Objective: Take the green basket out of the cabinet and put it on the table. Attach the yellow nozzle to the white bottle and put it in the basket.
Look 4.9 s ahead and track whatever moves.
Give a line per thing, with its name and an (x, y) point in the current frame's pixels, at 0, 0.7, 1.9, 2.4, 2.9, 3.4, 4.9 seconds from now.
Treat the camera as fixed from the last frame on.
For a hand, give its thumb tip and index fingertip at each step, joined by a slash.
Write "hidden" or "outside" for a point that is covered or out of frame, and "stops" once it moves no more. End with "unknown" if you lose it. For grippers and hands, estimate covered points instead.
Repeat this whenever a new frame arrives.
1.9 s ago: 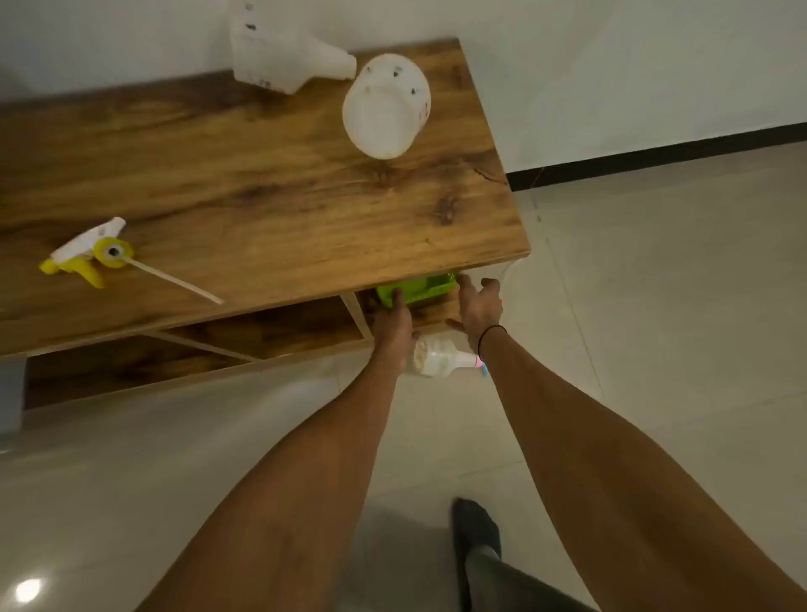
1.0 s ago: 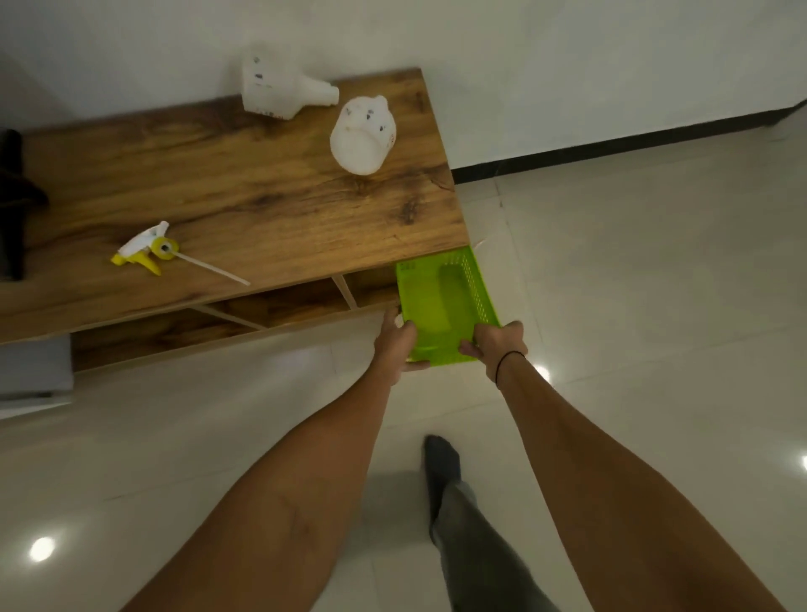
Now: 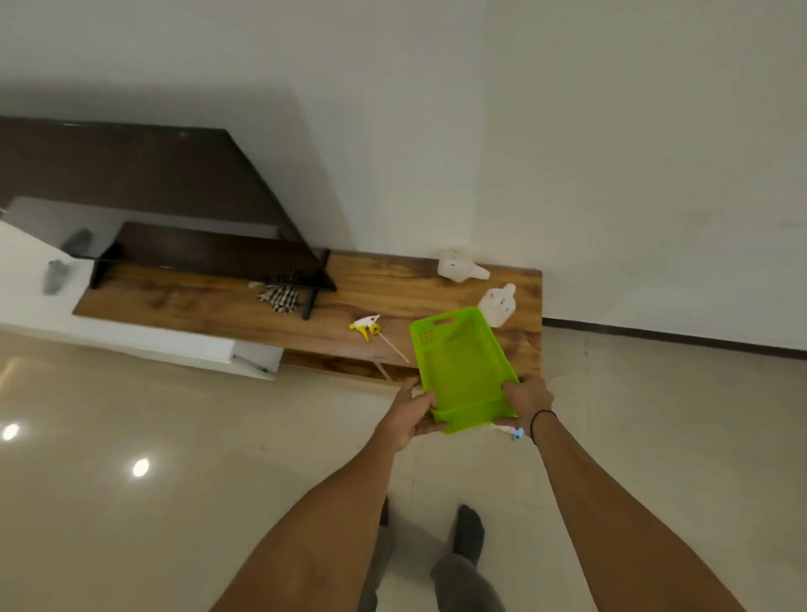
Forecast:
green plastic basket: (463, 367) (427, 310) (427, 316) stops
yellow and white spray nozzle: (367, 327) (367, 327) (367, 327) (367, 327) (367, 327) (367, 327) (373, 230)
white plastic bottle: (498, 305) (498, 305) (498, 305) (498, 305) (493, 308) (454, 268) (335, 307)
left hand: (436, 406)/(431, 383) (424, 347)/(409, 329) (441, 349)/(421, 329) (473, 298)/(460, 299) (496, 299)/(483, 291) (463, 291)/(448, 260) (354, 322)/(328, 296)
right hand: (506, 389)/(510, 387) (462, 321)/(468, 326) (467, 323)/(468, 326) (516, 295)/(534, 313) (493, 293)/(501, 299) (442, 272)/(475, 259) (367, 246)/(376, 233)

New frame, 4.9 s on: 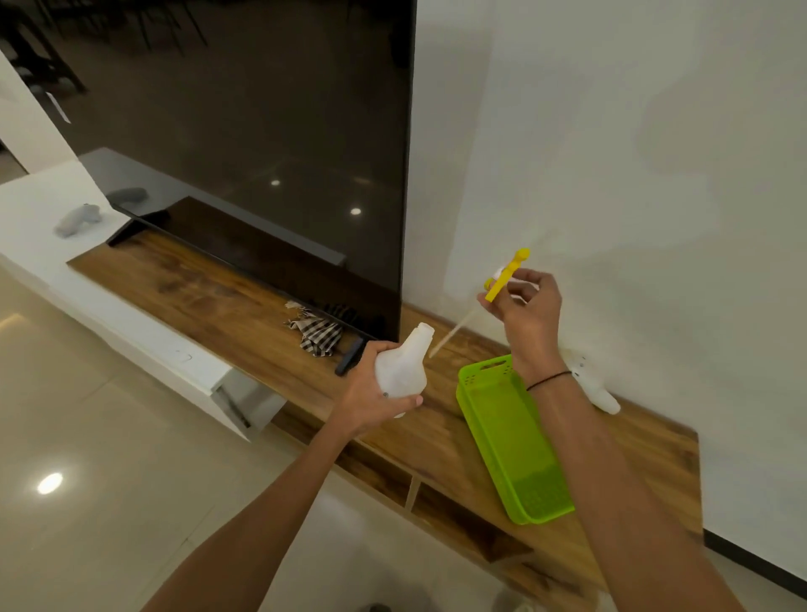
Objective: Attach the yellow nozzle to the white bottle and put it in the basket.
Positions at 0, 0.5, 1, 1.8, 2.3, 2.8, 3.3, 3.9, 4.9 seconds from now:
yellow and white spray nozzle: (507, 274) (559, 247) (537, 308) (584, 349) (634, 323) (643, 322) (635, 322) (599, 324) (540, 359)
white plastic bottle: (402, 367) (431, 365) (480, 359) (527, 381) (564, 389) (572, 375) (555, 372) (549, 382) (517, 390)
left hand: (424, 402)/(399, 346) (450, 401)/(426, 343) (496, 398)/(478, 337) (539, 420)/(534, 357) (571, 425)/(557, 368) (597, 422)/(558, 337) (573, 403)/(565, 348) (553, 410)/(555, 352) (537, 412)/(512, 366)
right hand: (491, 292)/(512, 280) (543, 259)/(567, 248) (514, 319)/(531, 313) (562, 358)/(566, 344) (599, 342)/(609, 348) (608, 336)/(624, 340) (605, 338)/(610, 331) (577, 340)/(586, 340) (522, 369)/(541, 367)

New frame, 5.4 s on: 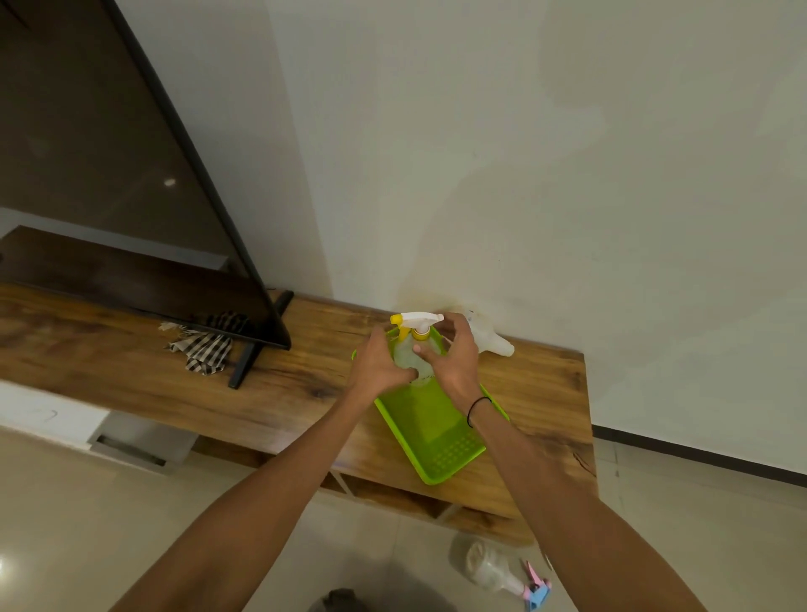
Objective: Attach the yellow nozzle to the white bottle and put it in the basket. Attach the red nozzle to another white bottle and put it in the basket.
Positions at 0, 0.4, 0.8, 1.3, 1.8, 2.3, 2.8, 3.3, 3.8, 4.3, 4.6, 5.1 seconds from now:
white plastic bottle: (485, 336) (485, 336) (485, 336) (506, 350) (579, 359) (648, 401) (662, 431) (652, 456) (649, 461) (661, 424) (607, 369) (560, 340)
red and white spray nozzle: (550, 546) (550, 546) (550, 546) (550, 546) (550, 546) (550, 546) (550, 546) (579, 538) (614, 528) (656, 516) (730, 486) (741, 425)
left hand: (417, 372)/(391, 336) (413, 303)/(403, 279) (491, 307)/(494, 291) (504, 353)/(514, 331) (564, 390)/(564, 330) (636, 432)/(628, 376) (637, 451)/(650, 403) (627, 474)/(646, 433) (626, 481)/(643, 438) (634, 451)/(650, 394) (592, 399)/(594, 341) (549, 377)/(545, 314)
right hand: (412, 350)/(436, 319) (465, 339)/(483, 318) (510, 358)/(513, 330) (512, 361)/(517, 351) (601, 342)/(607, 349) (661, 446)/(659, 440) (599, 507)/(595, 492) (569, 537)/(571, 519) (581, 520)/(586, 518) (669, 513)/(659, 498) (775, 475)/(723, 449) (797, 405)/(722, 377)

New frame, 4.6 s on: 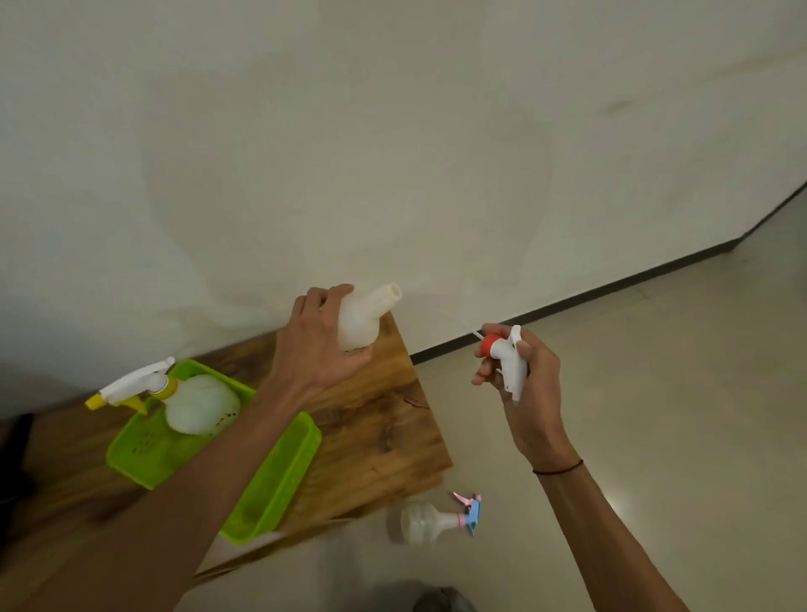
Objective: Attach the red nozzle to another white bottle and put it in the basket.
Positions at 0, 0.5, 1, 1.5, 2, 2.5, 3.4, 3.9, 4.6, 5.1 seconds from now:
white plastic bottle: (362, 318) (284, 322) (263, 327) (265, 344) (269, 362) (254, 375) (249, 375) (220, 362) (209, 368) (205, 360)
red and white spray nozzle: (507, 360) (441, 324) (424, 326) (397, 332) (326, 312) (328, 325) (320, 331) (331, 313) (323, 323) (320, 327)
left hand: (371, 352)/(350, 293) (306, 361)/(276, 296) (294, 362)/(257, 300) (294, 378)/(259, 307) (293, 399)/(267, 319) (279, 412)/(261, 331) (271, 406)/(230, 344) (197, 361)/(213, 321) (217, 407)/(220, 322) (173, 316)/(228, 351)
right hand: (516, 338)/(482, 334) (448, 289)/(398, 291) (428, 290)/(369, 296) (397, 299)/(347, 315) (291, 312)/(307, 318) (293, 346)/(331, 344) (272, 357)/(309, 344) (286, 337)/(315, 323) (275, 344)/(304, 335) (279, 358)/(296, 327)

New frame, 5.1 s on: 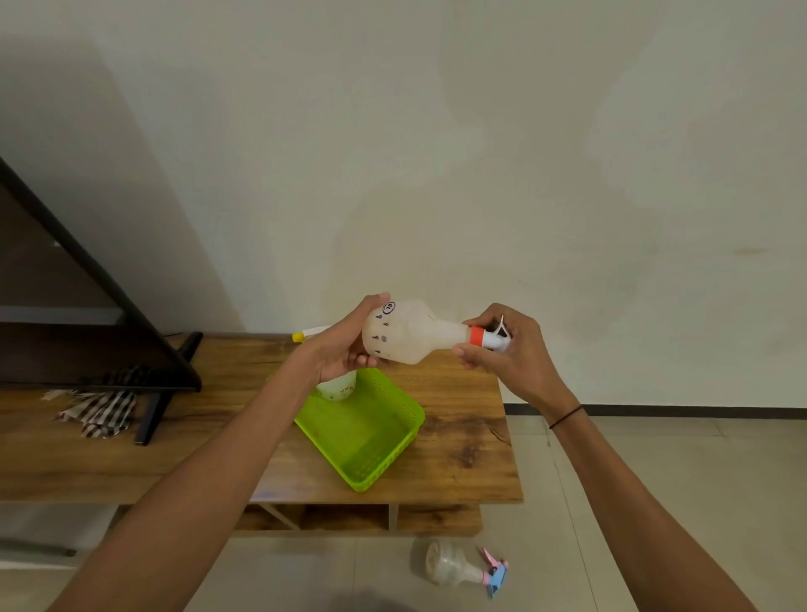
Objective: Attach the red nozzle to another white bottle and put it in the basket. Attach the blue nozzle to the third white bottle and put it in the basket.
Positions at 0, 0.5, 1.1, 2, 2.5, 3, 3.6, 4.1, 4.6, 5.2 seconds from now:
white plastic bottle: (405, 332) (410, 327) (408, 321) (398, 364) (365, 390) (364, 401) stops
red and white spray nozzle: (489, 337) (495, 333) (490, 332) (455, 326) (363, 349) (355, 363) (362, 365) stops
left hand: (390, 296)/(400, 334) (394, 350)/(408, 300) (384, 277)/(408, 304) (371, 361)/(389, 371) (341, 399)/(349, 387) (348, 406)/(350, 397) (345, 392)/(332, 384) (382, 469)/(374, 470) (416, 564)/(409, 560) (436, 580)/(432, 565)
right hand: (455, 348)/(469, 331) (461, 328)/(470, 339) (457, 335)/(470, 333) (431, 336)/(444, 327) (352, 365)/(366, 356) (346, 381)/(360, 365) (357, 403)/(376, 357) (386, 473)/(418, 425) (420, 567)/(433, 550) (446, 592)/(456, 559)

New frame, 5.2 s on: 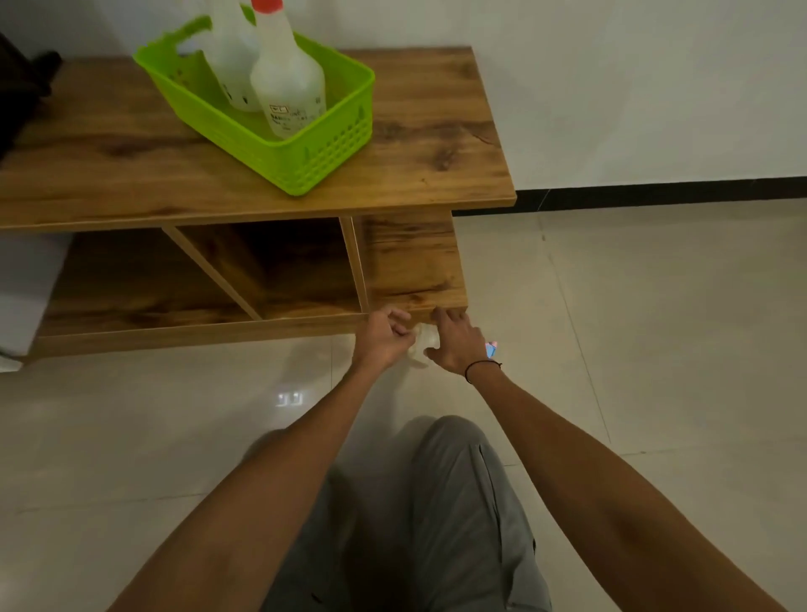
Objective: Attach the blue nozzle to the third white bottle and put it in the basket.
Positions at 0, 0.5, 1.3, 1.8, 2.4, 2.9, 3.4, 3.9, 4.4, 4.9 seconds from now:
white bottle with blue and pink nozzle: (430, 343) (437, 352) (423, 338) (385, 339) (370, 325) (356, 305) (346, 305) (342, 298) (324, 236) (253, 30)
left hand: (415, 334)/(410, 320) (401, 343)/(395, 329) (416, 384)/(405, 330) (401, 388)/(381, 343) (376, 361)/(341, 309) (315, 311)/(330, 293) (297, 308)/(334, 307) (344, 334)/(323, 284) (348, 282)/(291, 222) (282, 84)/(214, 32)
right hand: (428, 351)/(438, 322) (431, 363)/(421, 325) (417, 367)/(402, 333) (387, 384)/(354, 332) (380, 266)/(382, 254) (385, 251)/(386, 243) (372, 247)/(371, 241) (347, 242)/(354, 232) (319, 161)/(326, 161) outside

